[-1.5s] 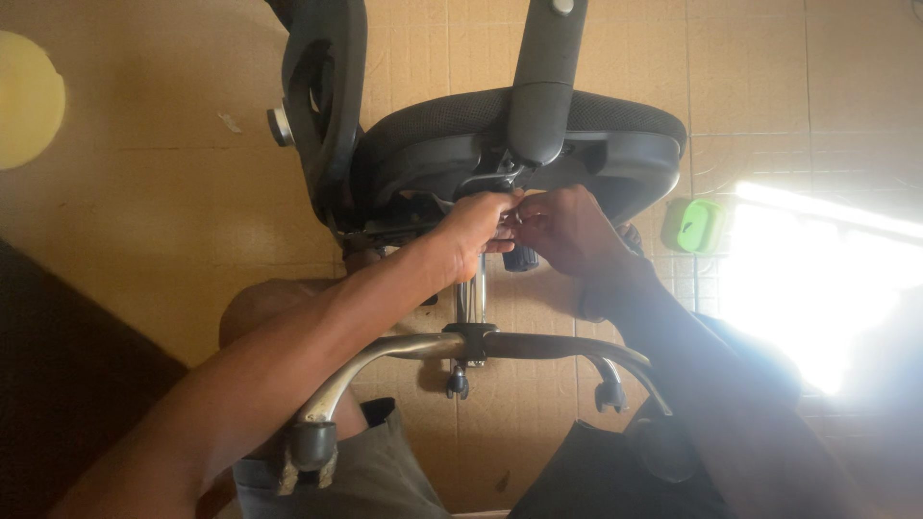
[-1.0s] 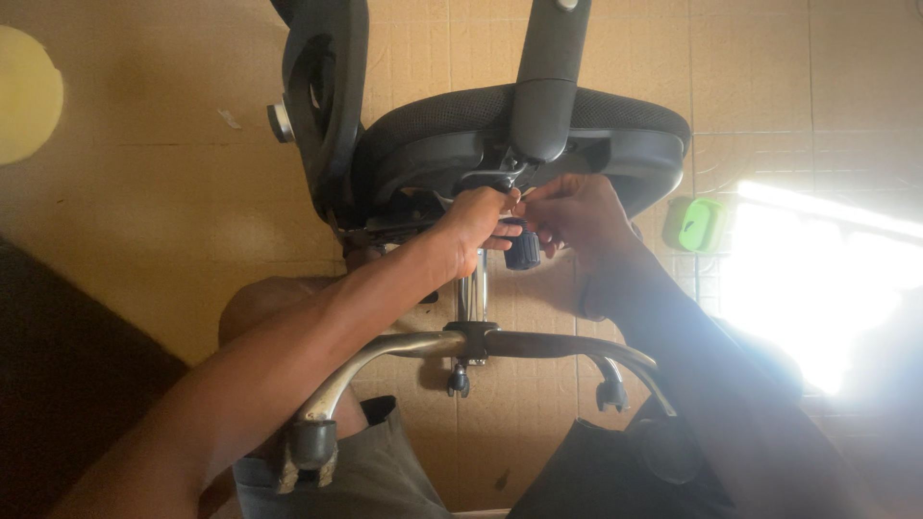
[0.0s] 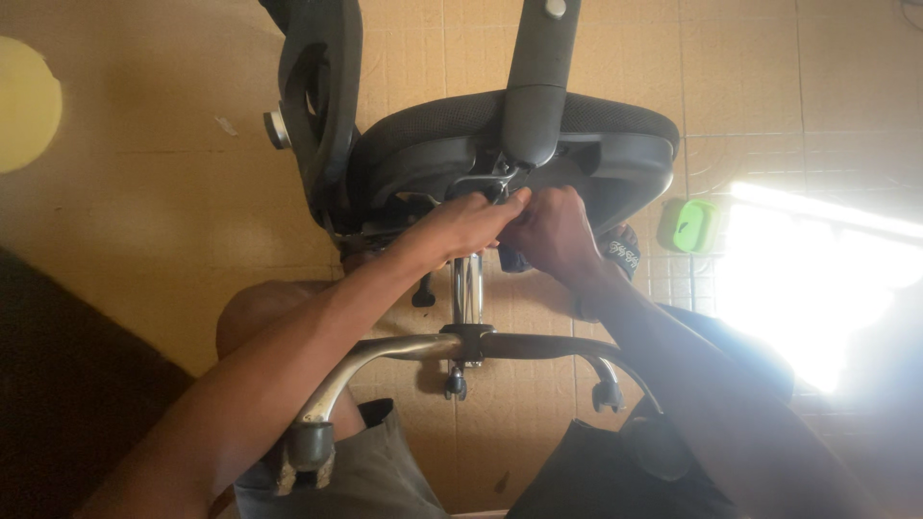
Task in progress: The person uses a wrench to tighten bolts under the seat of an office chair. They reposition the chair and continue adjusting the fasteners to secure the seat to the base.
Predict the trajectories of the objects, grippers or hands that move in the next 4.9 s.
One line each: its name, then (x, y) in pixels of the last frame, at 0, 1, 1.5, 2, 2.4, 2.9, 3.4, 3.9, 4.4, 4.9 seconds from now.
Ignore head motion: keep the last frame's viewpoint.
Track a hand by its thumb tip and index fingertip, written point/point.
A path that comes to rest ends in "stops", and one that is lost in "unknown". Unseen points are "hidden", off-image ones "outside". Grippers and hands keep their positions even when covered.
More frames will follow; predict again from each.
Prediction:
silver hex key wrench: (493, 219) (501, 220) (501, 215) (515, 221) (513, 218) (494, 211) (507, 216) (516, 205) (494, 199) (506, 217)
left hand: (522, 196)/(495, 242) (509, 175)/(521, 204) (519, 177)/(526, 223) (521, 203)/(512, 219) (510, 199)/(503, 215) (511, 188)/(517, 226) (520, 180)/(513, 196) (516, 172)/(508, 198) (493, 153)/(499, 186) (523, 187)/(515, 206)
right hand: (506, 222)/(516, 229) (502, 212)/(512, 227) (501, 215)/(485, 245) (512, 231)/(521, 230) (534, 212)/(515, 204) (504, 220)/(492, 244) (498, 230)/(515, 239) (511, 218)/(511, 219) (494, 214)/(483, 232) (497, 225)/(507, 227)

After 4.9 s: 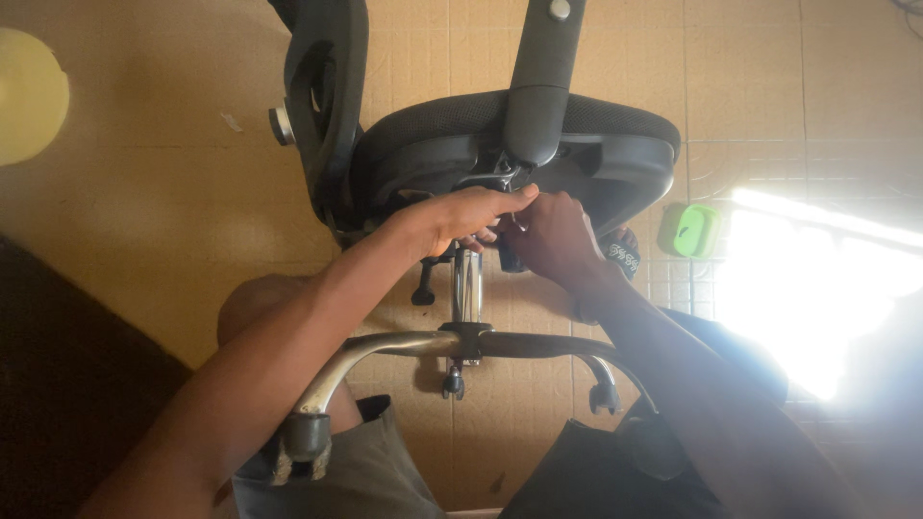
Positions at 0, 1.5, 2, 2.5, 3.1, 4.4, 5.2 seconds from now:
silver hex key wrench: (515, 218) (514, 219) (510, 218) (508, 210) hidden (477, 236) (473, 204)
left hand: (533, 188)/(523, 207) (526, 184)/(507, 200) (526, 178)/(509, 203) (520, 165)/(523, 195) (527, 196)/(518, 228) (431, 253)/(432, 249) (425, 225)/(430, 231)
right hand: (506, 225)/(516, 228) (503, 235)/(515, 230) (519, 219)/(517, 229) (502, 235)/(498, 247) (522, 222)/(513, 233) (535, 207)/(528, 210) (526, 178)/(506, 183)

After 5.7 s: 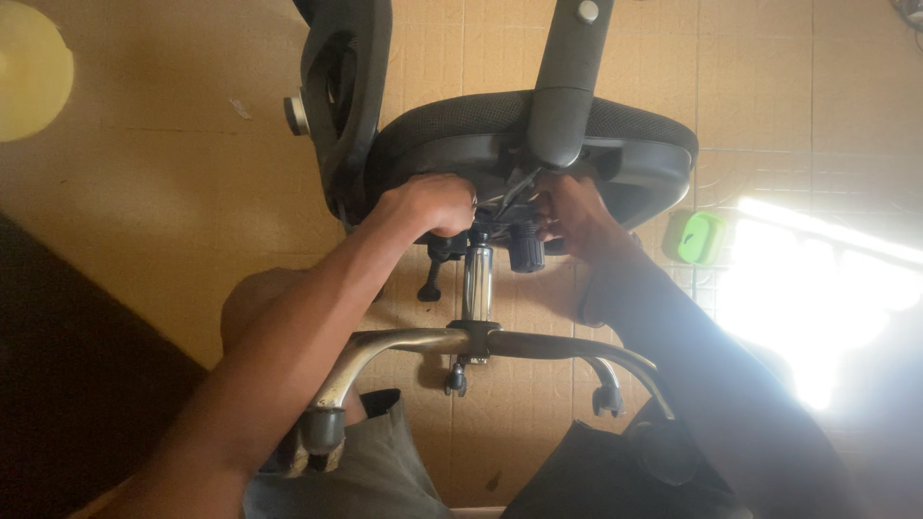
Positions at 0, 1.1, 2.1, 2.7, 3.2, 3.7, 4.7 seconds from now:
silver hex key wrench: (477, 203) (770, 237) (733, 264) (581, 246) (558, 215) (568, 212) (560, 209)
small black bolt: hidden (771, 239) (702, 256) (715, 260) (734, 267) stops
left hand: (446, 217)/(451, 226) (769, 256)/(754, 272) (730, 272)/(726, 285) (591, 249)/(590, 248) (524, 292)/(500, 273) (512, 230)/(495, 217) (525, 200)/(543, 207)
right hand: (543, 180)/(533, 193) (796, 252)/(785, 250) (720, 256)/(714, 250) (594, 234)/(591, 254) (575, 232)/(561, 235) (573, 211)/(569, 216) (581, 204)/(569, 204)

